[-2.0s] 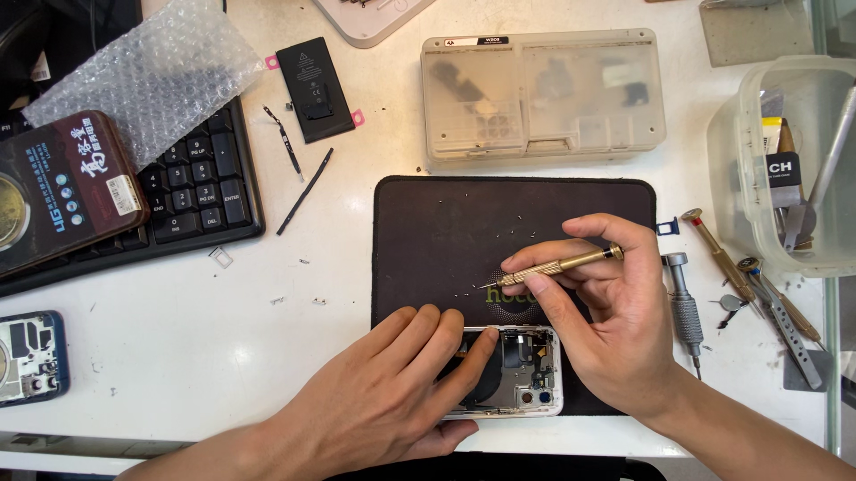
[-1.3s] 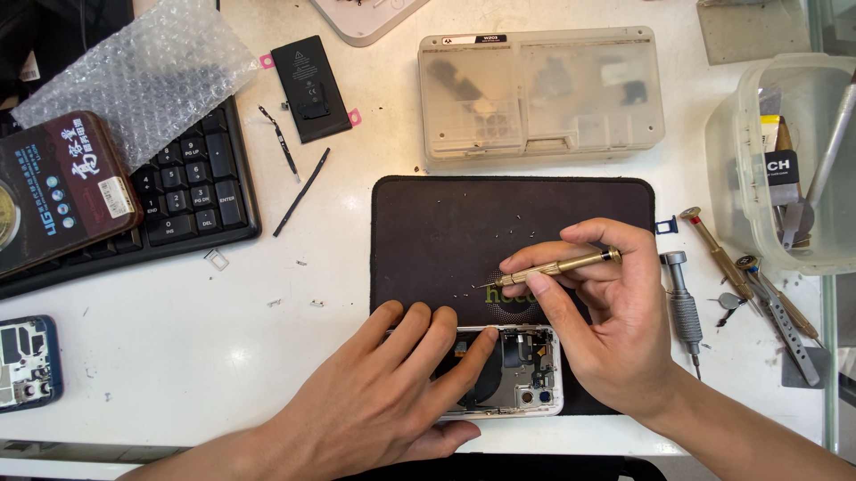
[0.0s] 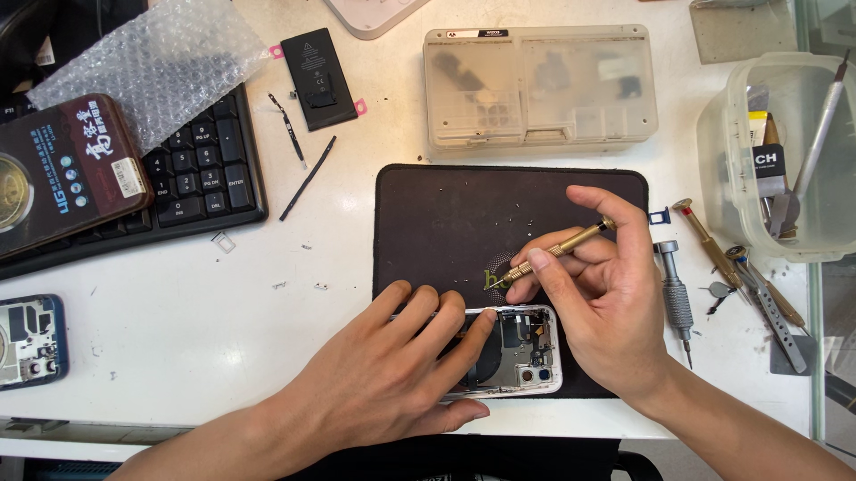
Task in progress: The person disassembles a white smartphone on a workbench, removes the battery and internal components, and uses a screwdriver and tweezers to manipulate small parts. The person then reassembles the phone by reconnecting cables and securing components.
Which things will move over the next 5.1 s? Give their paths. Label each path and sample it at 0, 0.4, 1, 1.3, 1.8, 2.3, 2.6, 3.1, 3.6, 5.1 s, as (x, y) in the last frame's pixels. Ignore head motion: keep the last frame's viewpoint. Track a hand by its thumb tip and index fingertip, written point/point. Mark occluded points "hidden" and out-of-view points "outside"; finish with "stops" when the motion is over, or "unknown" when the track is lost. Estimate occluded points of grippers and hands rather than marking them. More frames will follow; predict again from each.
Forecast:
gold precision screwdriver: (551, 254) (550, 254) (552, 257) (599, 309) (588, 400) (576, 397) (569, 394) (553, 380) (551, 378) (546, 366)
left hand: (481, 419)/(476, 320) (482, 419)/(474, 320) (474, 421)/(476, 326) (473, 409)/(473, 318) (474, 415)/(472, 318) (469, 418)/(496, 317) stops
right hand: (540, 257)/(568, 197) (539, 257)/(566, 198) (541, 261)/(567, 203) (580, 312)/(635, 282) (587, 408)/(634, 426) (567, 403)/(598, 414) (563, 401)/(587, 412) (556, 393)/(567, 400) (553, 391)/(565, 396) (542, 391)/(547, 373)

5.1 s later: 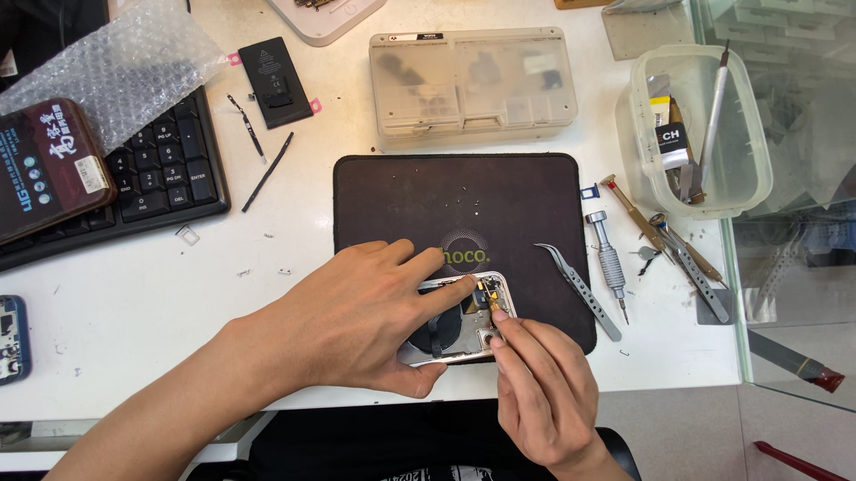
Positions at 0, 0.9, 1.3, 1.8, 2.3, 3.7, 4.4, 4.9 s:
gold precision screwdriver: (500, 326) (501, 341) (499, 326) (496, 324) (494, 321) (492, 321) (504, 346) (578, 334)
left hand: (442, 375)/(459, 287) (445, 373)/(459, 283) (441, 374)/(458, 284) (440, 372)/(456, 286) (436, 372)/(454, 282) (433, 373)/(450, 284) (433, 374)/(454, 280) (422, 380)/(440, 276)
right hand: (499, 350)/(500, 331) (486, 355)/(487, 330) (489, 361)/(488, 328) (489, 362)/(489, 332) (488, 357)/(488, 329) (490, 342)/(490, 324) (496, 361)/(497, 344) (602, 342)/(616, 299)

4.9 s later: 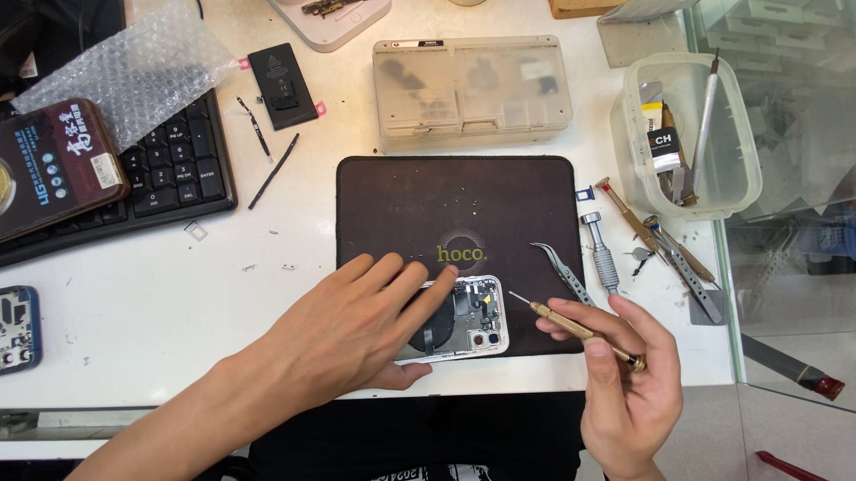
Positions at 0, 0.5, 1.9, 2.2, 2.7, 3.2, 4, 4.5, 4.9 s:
white smartphone housing: (429, 321) (437, 324) (444, 329) (440, 332) (439, 331) (432, 330) (437, 340) (427, 372) (430, 390)
gold precision screwdriver: (578, 330) (592, 316) (562, 330) (560, 320) (563, 323) (535, 326) (567, 319) (567, 367) (572, 412)
left hand: (424, 375)/(442, 273) (424, 375)/(439, 279) (424, 369)/(444, 297) (422, 377)/(444, 300) (421, 380)/(443, 298) (422, 382)/(441, 297) (455, 393)/(441, 298) (449, 345)/(427, 336) (455, 374)/(432, 361)
right hand: (600, 338)/(615, 296) (624, 319)/(631, 276) (515, 319)/(503, 292) (520, 315)/(502, 304) (517, 313)/(499, 296) (538, 323)/(499, 292) (519, 311)/(509, 297) (507, 341)/(503, 323) (506, 357)/(513, 341)

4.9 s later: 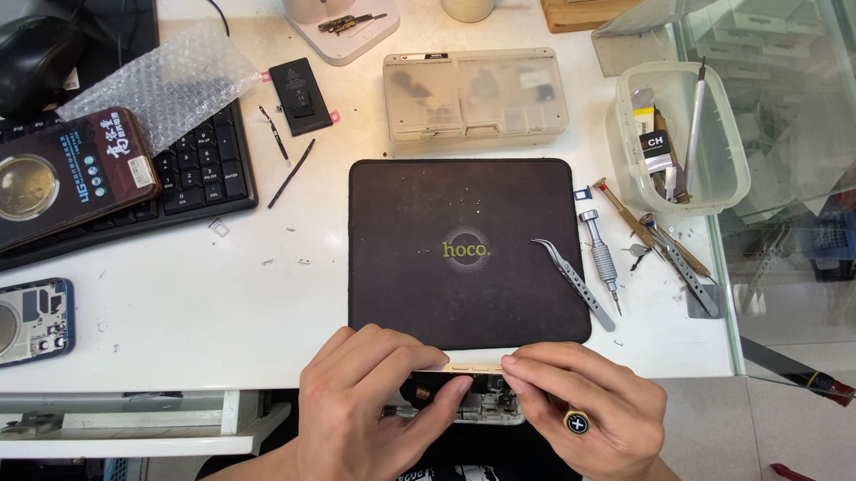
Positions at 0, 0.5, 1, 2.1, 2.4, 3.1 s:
white smartphone housing: (436, 394) (435, 389) (432, 386) (428, 391) (427, 390) (446, 369)
gold precision screwdriver: (574, 420) (569, 401) (564, 399) (554, 393) (544, 410) (553, 319)
left hand: (460, 380)/(438, 366) (472, 365)/(447, 352) (474, 364)/(444, 355) (473, 374)/(441, 372) (472, 375)/(440, 371) (459, 438)/(447, 317)
right hand: (511, 364)/(517, 349) (509, 359)/(511, 337) (503, 359)/(506, 340) (507, 379)/(493, 368) (511, 373)/(495, 360) (512, 318)/(499, 296)

